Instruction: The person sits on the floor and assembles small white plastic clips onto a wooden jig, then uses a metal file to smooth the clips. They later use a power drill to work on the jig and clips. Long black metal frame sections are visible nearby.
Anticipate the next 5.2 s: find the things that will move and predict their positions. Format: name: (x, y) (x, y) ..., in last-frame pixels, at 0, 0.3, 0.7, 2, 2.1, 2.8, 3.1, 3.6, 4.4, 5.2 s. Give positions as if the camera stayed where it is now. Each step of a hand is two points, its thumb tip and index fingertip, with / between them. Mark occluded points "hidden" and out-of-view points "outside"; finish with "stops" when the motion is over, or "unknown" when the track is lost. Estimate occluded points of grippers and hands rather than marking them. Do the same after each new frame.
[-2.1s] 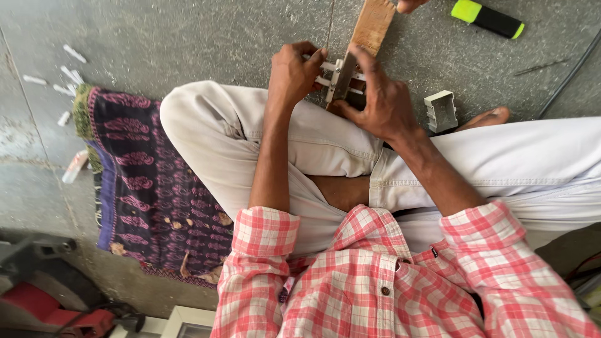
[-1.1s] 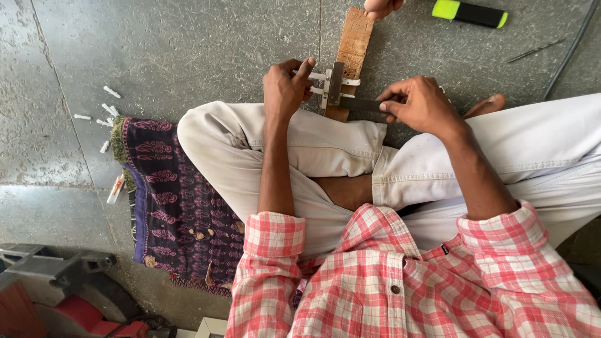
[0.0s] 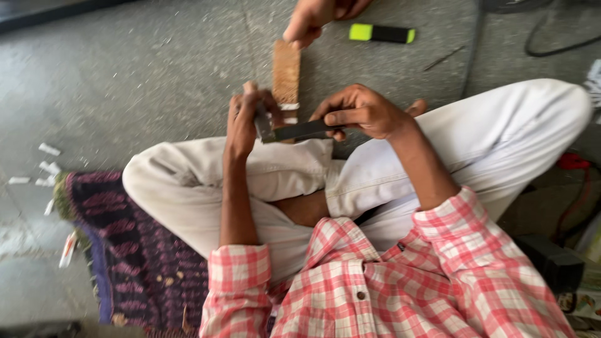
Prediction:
wooden block jig with white clips: (286, 89) (286, 89) (286, 89) (286, 89) (286, 89) (286, 89) (286, 89) (280, 73) (301, 97) (311, 95)
dark L-shaped metal try square: (291, 131) (298, 130) (308, 134) (301, 133) (295, 133) (288, 124) (289, 117) (384, 113) (287, 82) (309, 82)
left hand: (251, 89)/(271, 109) (258, 90)/(275, 111) (278, 90)/(294, 106) (254, 86)/(275, 107) (264, 84)/(279, 111) (236, 80)/(256, 96) (246, 77)/(264, 99) (298, 107)/(299, 89) (264, 87)/(276, 93) (272, 85)/(272, 82)
right hand: (325, 120)/(315, 124) (317, 118)/(318, 119) (307, 128)/(320, 115) (327, 91)/(332, 76) (304, 127)/(309, 100) (316, 89)/(308, 84) (346, 78)/(348, 78) (383, 118)/(378, 100) (299, 99)/(294, 83) (328, 95)/(333, 82)

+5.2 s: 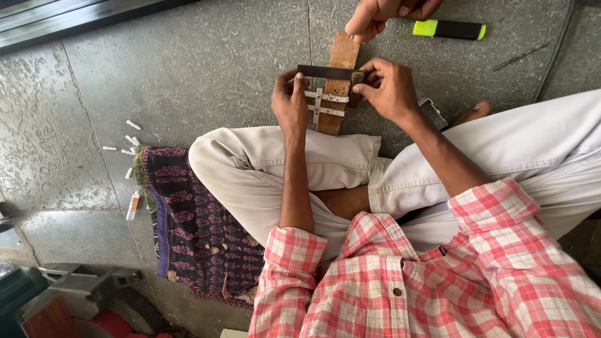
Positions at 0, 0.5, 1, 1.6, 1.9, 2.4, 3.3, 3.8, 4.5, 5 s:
wooden block jig with white clips: (337, 86) (334, 82) (337, 81) (342, 83) (343, 86) (347, 86) (348, 92) (322, 68) (304, 87) (297, 93)
dark L-shaped metal try square: (336, 73) (354, 90) (342, 78) (354, 63) (356, 63) (366, 63) (359, 72) (332, 67) (339, 69) (338, 76)
left hand: (298, 75)/(298, 72) (292, 69)/(306, 68) (287, 73)/(311, 75) (304, 63)/(322, 69) (316, 61)/(342, 68) (343, 69)/(342, 74) (331, 74)/(347, 74) (350, 86)/(323, 81) (301, 85)/(293, 84) (296, 88)/(290, 87)
right hand: (355, 86)/(361, 74) (351, 96)/(359, 86) (359, 89)/(367, 83) (362, 77)/(372, 71) (365, 72)/(373, 71) (366, 71)/(369, 68) (362, 83)/(368, 76) (345, 76)/(345, 63) (346, 83)/(347, 73) (362, 102)/(359, 96)

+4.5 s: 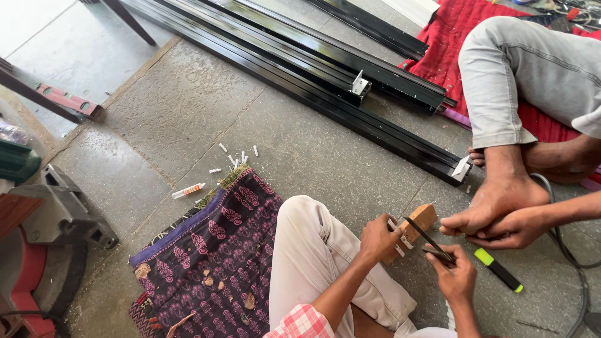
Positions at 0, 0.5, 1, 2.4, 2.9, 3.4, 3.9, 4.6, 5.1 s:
wooden block jig with white clips: (410, 233) (398, 232) (396, 219) (401, 248) (416, 267) (393, 242) (389, 269) (392, 258) (406, 261)
dark L-shaped metal try square: (432, 242) (430, 246) (435, 270) (459, 249) (426, 241) (437, 246) (417, 253) (411, 237) (412, 227)
left hand: (403, 229)/(393, 224) (395, 227)/(387, 223) (386, 214)/(382, 213) (398, 213)/(400, 234) (408, 222)/(407, 246) (381, 212)/(392, 227) (352, 193)/(367, 208) (367, 204)/(370, 212) (390, 235)/(406, 244)
right hand: (430, 254)/(435, 249) (436, 275)/(434, 269) (461, 271)/(451, 278) (478, 268)/(455, 267) (455, 259)/(443, 251) (416, 277)/(423, 246) (389, 285)/(413, 263) (405, 262)/(410, 243) (397, 257)/(414, 236)

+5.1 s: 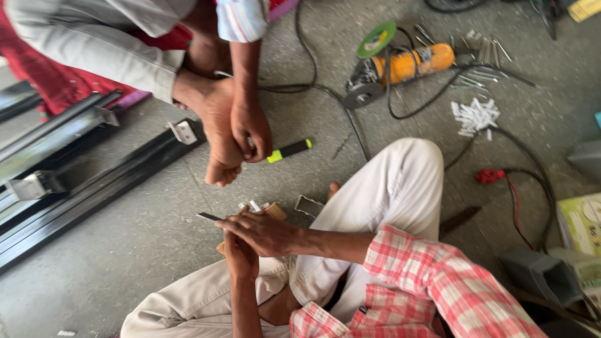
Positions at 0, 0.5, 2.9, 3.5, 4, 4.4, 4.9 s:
wooden block jig with white clips: (255, 223) (259, 237) stops
dark L-shaped metal try square: (213, 218) (178, 249) (172, 244) (180, 242) (187, 235) (198, 237) (194, 235)
thin metal drill bit: (343, 146) (343, 146) hidden (347, 161) (315, 151) (311, 157) (306, 164)
left hand: (225, 228)/(245, 212) (184, 240)/(206, 231) (194, 243)/(199, 242) (194, 238)/(207, 237) (199, 233)/(212, 233) (203, 237)/(208, 233) (195, 237)/(201, 230)
right hand: (239, 241)/(219, 223) (303, 191)/(295, 173) (398, 91)/(398, 80) (359, 155)/(353, 148) (329, 143)/(321, 129) (314, 163)/(306, 150) (316, 164)/(309, 157)

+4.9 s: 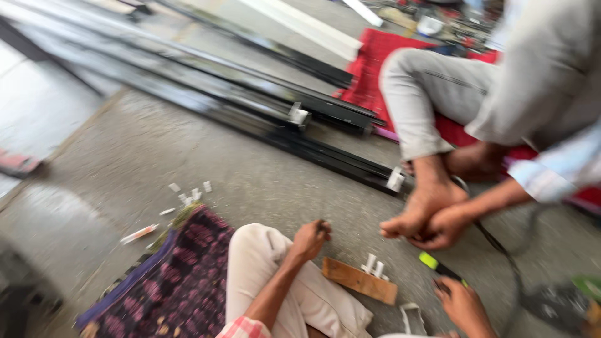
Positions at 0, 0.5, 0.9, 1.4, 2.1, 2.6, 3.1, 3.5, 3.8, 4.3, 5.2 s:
wooden block jig with white clips: (360, 280) (360, 280) (360, 280) (360, 280) (360, 280) (360, 280) (360, 280) (360, 280) (360, 280) (366, 280) (355, 245)
dark L-shaped metal try square: (323, 225) (322, 214) (317, 217) (322, 218) (321, 218) (329, 225) (383, 280) (379, 289) (354, 256) (388, 257) (419, 251)
thin metal drill bit: (453, 286) (441, 283) (431, 284) (422, 286) (426, 281) (429, 277) hidden hidden hidden hidden hidden
left hand: (324, 227)/(328, 228) (329, 222)/(331, 229) (324, 226)/(326, 229) (324, 226)/(326, 231) (325, 227)/(325, 233) (336, 236)/(329, 242) (366, 287)/(364, 277) (366, 296)/(364, 280) (375, 270)/(366, 271) (379, 285)/(369, 268) (351, 261)/(349, 241)
right hand: (438, 291)/(438, 280) (444, 287)/(440, 279) (434, 289)/(432, 282) (422, 294)/(426, 285) (432, 287)/(422, 280) (428, 285)/(428, 270) (405, 278)/(399, 268) (382, 296)/(379, 275) (370, 306)/(375, 273) (391, 280)/(384, 274) (417, 274)/(407, 268)

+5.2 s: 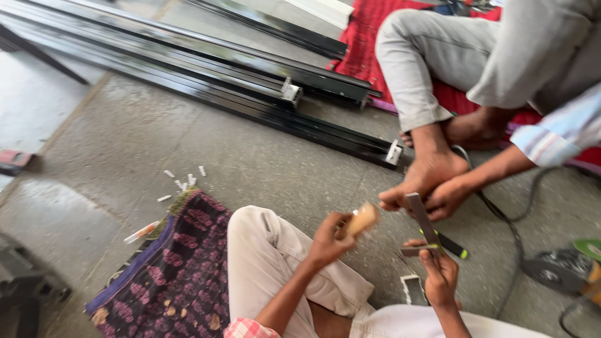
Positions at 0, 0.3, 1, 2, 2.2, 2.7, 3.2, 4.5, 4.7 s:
wooden block jig with white clips: (358, 223) (347, 233) (350, 234) (353, 238) (352, 239) (354, 233) (356, 232) (361, 211) (352, 212)
dark L-shaped metal try square: (424, 227) (411, 244) (397, 247) (417, 249) (417, 250) (414, 245) (392, 252) (392, 244) (385, 246)
left hand: (354, 238)/(352, 218) (335, 224)/(353, 221) (339, 219)/(359, 228) (341, 222)/(361, 236) (341, 222)/(361, 236) (346, 224)/(358, 220) (349, 238)/(355, 219) (368, 220)/(359, 206) (360, 218)/(352, 205)
right hand: (422, 251)/(411, 244) (411, 266)/(406, 257) (410, 265)/(403, 265) (441, 264)/(429, 269) (443, 263)/(432, 269) (433, 265)/(423, 266) (405, 268)/(400, 269) (404, 261)/(402, 263) (399, 259)/(397, 257)

